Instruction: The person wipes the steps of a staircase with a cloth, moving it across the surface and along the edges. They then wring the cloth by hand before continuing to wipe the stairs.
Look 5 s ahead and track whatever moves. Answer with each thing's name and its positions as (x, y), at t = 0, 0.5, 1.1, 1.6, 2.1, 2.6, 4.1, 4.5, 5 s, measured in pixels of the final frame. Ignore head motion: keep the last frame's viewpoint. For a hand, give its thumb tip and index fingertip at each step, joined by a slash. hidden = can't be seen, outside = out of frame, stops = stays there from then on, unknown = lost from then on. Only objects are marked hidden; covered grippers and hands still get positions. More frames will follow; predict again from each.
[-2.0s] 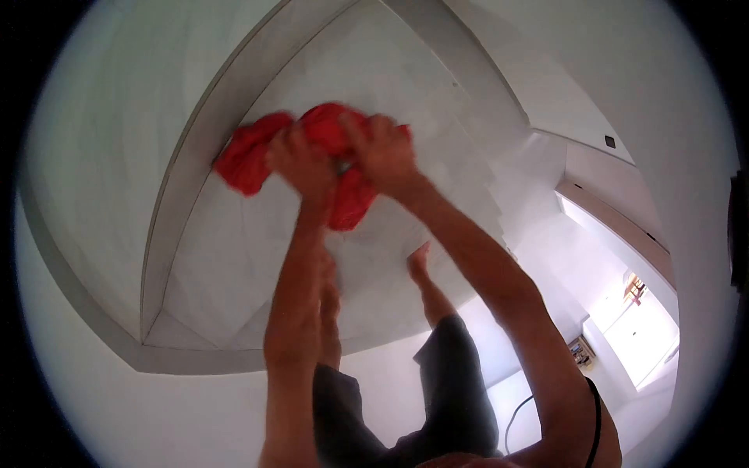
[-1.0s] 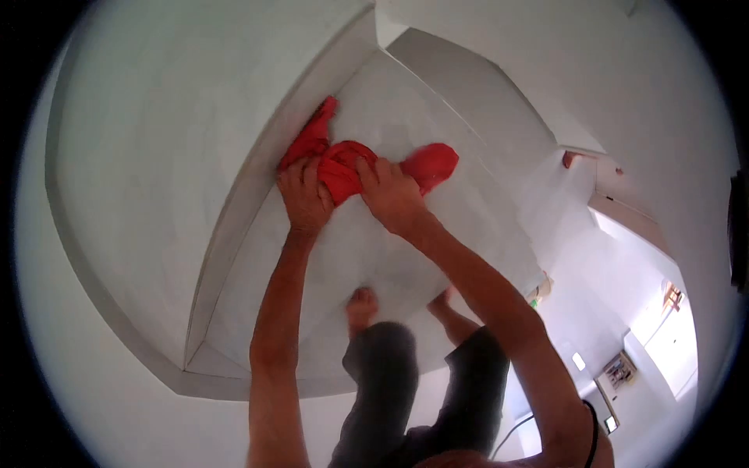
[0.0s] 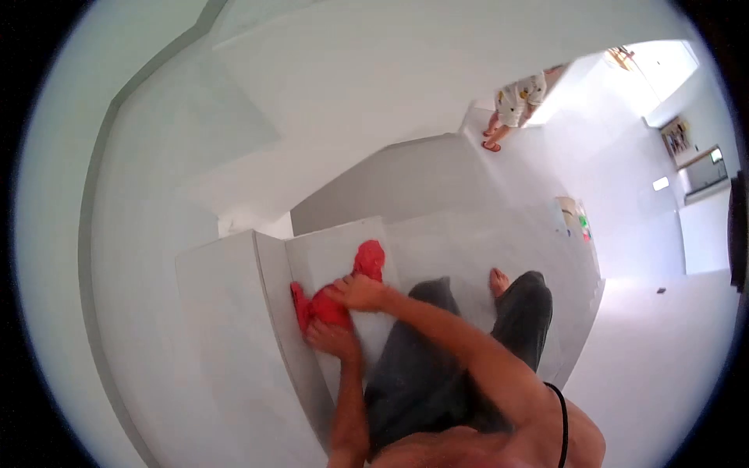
red cloth: (331, 304) (337, 287) (330, 304) (355, 319) (347, 324) (326, 301) (324, 303) stops
left hand: (331, 317)/(316, 315) (323, 295)/(319, 284) (383, 290)/(371, 278) (366, 278)/(360, 261) (366, 280)/(365, 275) (359, 238)/(353, 239) (356, 231)/(349, 238) (349, 228)/(347, 232) (355, 228)/(347, 239)
right hand: (344, 295)/(331, 284) (351, 300)/(351, 277) (398, 266)/(402, 255) (371, 274)/(368, 271) (374, 279)/(376, 282) (367, 237)/(374, 236) (359, 229)/(367, 232) (358, 224)/(365, 232) (357, 230)/(363, 231)

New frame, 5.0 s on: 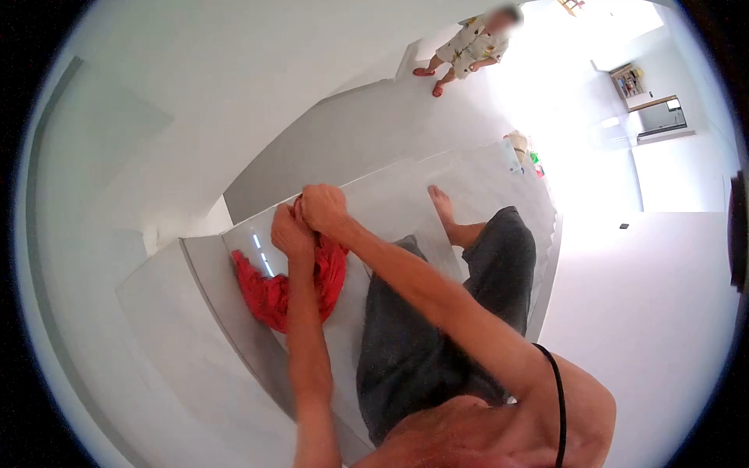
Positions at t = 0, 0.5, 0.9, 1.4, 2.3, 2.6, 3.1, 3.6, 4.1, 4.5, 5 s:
red cloth: (279, 291) (280, 295) (279, 294) (280, 300) (243, 316) (245, 324) (286, 319) (284, 333) (277, 324) (276, 324) (244, 310)
left hand: (300, 200)/(293, 214) (303, 207)/(297, 222) (305, 212)/(297, 226) (304, 231)/(301, 238) (255, 250)/(257, 253) (249, 269)/(249, 266) (253, 271)/(251, 264) (242, 272)/(245, 257) (260, 272)/(257, 265) (259, 258)/(255, 260) (265, 238)/(259, 245)
right hand: (302, 202)/(309, 202) (309, 211)/(316, 214) (308, 220)/(315, 217) (311, 231)/(315, 232) (270, 249)/(279, 242) unknown

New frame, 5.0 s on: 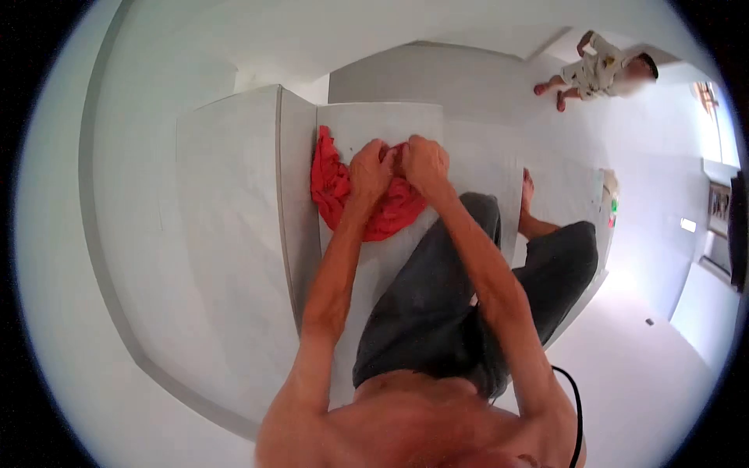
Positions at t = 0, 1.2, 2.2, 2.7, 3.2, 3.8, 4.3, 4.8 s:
red cloth: (349, 197) (353, 189) (345, 229) (334, 211) (356, 127) (334, 106) (325, 147) (324, 146)
left hand: (393, 151)/(385, 154) (409, 113)/(397, 123) (371, 264)/(336, 245) (353, 244)/(331, 227) (357, 139)/(344, 123) (340, 118)/(327, 108) (331, 164)/(319, 154) (330, 169)/(319, 158)
right hand: (406, 149)/(411, 155) (419, 108)/(423, 117) (365, 214)/(370, 198) (368, 254)/(363, 234) (375, 168)/(372, 143) (366, 143)/(352, 116) (362, 190)/(341, 161) (357, 200)/(344, 170)

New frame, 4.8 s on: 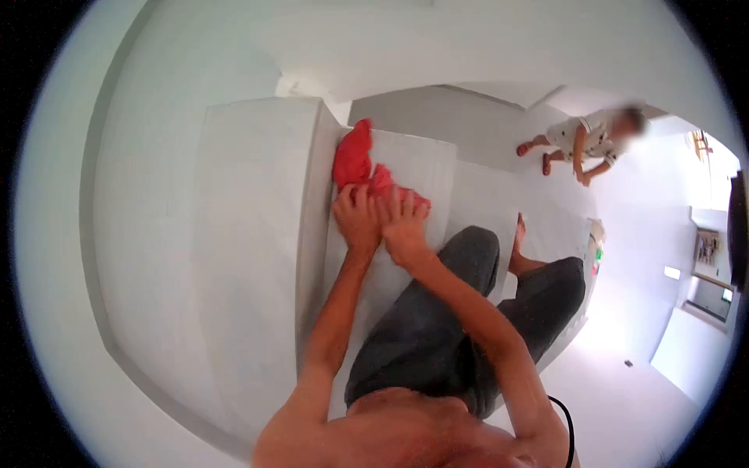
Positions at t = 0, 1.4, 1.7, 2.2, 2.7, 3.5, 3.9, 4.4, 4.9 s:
red cloth: (369, 175) (349, 236) (368, 338) (408, 297) (367, 325) (390, 290) (374, 416) (376, 427) (401, 383)
left hand: (372, 198)/(364, 186) (360, 259)/(348, 250) (388, 343)/(377, 349) (424, 295)/(417, 305) (384, 323)/(379, 333) (419, 289)/(410, 287) (391, 416)/(382, 416) (384, 424)/(378, 426) (410, 379)/(401, 381)
right hand: (391, 228)/(384, 200) (383, 262)/(367, 242) (403, 341)/(390, 336) (447, 278)/(436, 280) (404, 314)/(390, 314) (429, 300)/(419, 290) (401, 418)/(390, 416) (393, 425)/(386, 427) (435, 370)/(424, 371)

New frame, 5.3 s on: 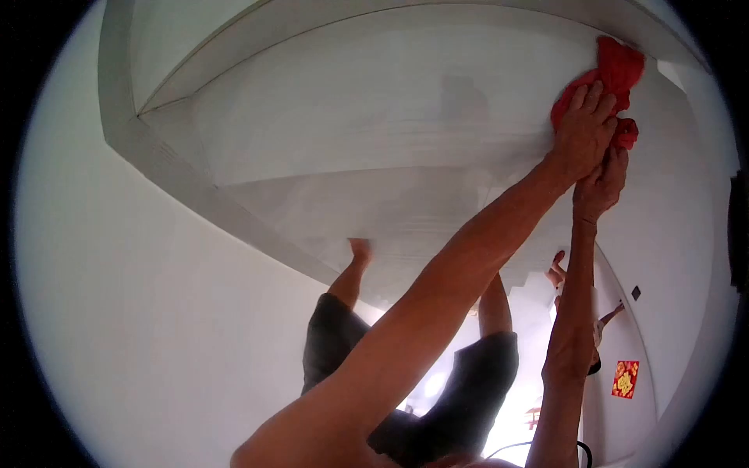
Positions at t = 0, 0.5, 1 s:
red cloth: (606, 87) (262, 38) (280, 32)
left hand: (612, 133)/(613, 117) (261, 63)/(256, 49) (295, 41)/(281, 35)
right hand: (602, 152)/(607, 140) (266, 69)/(267, 52) (315, 56)/(308, 38)

